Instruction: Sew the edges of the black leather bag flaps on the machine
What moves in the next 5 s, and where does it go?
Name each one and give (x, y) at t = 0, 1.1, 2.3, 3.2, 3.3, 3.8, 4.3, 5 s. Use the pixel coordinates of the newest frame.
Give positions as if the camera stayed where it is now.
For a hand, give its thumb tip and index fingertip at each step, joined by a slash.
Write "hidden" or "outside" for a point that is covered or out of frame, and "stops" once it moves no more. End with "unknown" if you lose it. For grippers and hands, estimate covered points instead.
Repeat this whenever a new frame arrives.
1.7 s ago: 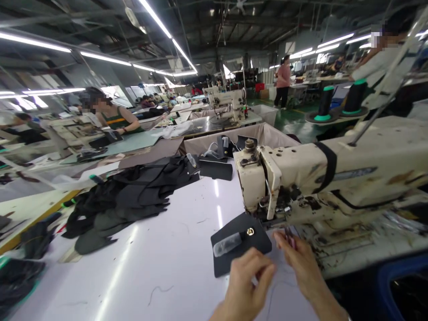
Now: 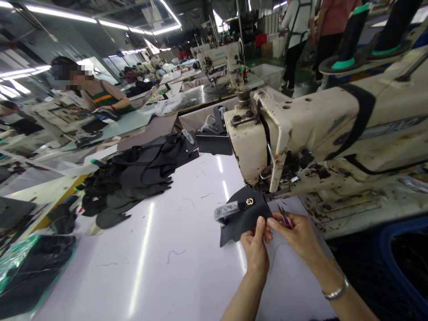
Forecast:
black leather bag flap with wrapped handle: (245, 216) (236, 219) (230, 215) (231, 210) (232, 208) (235, 202) stops
pink thread snips: (286, 218) (285, 216) (282, 215) (278, 208) (277, 207) (275, 206) (274, 206) (269, 204)
left hand: (261, 217)/(268, 234) (263, 200)/(256, 188) (264, 196)/(255, 199) (263, 194)/(261, 189) (263, 194)/(263, 188) (260, 195)/(261, 191) (256, 195)/(255, 197) (253, 196)/(255, 186)
right hand: (268, 220)/(270, 229) (268, 213)/(272, 225) (266, 209)/(271, 223) (262, 204)/(269, 219) (262, 202)/(269, 218) (259, 195)/(266, 210) (256, 196)/(255, 205) (254, 192)/(259, 210)

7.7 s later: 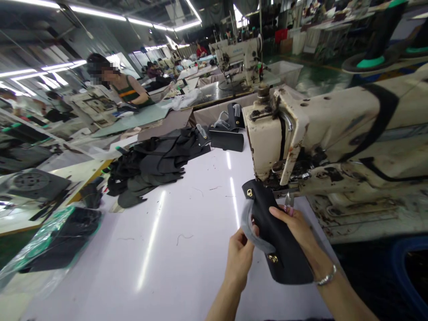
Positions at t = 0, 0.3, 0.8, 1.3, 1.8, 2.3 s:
black leather bag flap with wrapped handle: (274, 234) (274, 231) (270, 227) (273, 233) (272, 230) (270, 218)
pink thread snips: (289, 206) (290, 209) (295, 213) (293, 218) (300, 212) (295, 202)
left hand: (258, 225)/(257, 216) (273, 221)/(275, 214) (273, 219)/(271, 208) unknown
right hand: (270, 208)/(267, 212) (267, 209)/(268, 210) (274, 218)/(270, 211) (279, 212)/(275, 216) (277, 211)/(286, 225) (274, 202)/(281, 214)

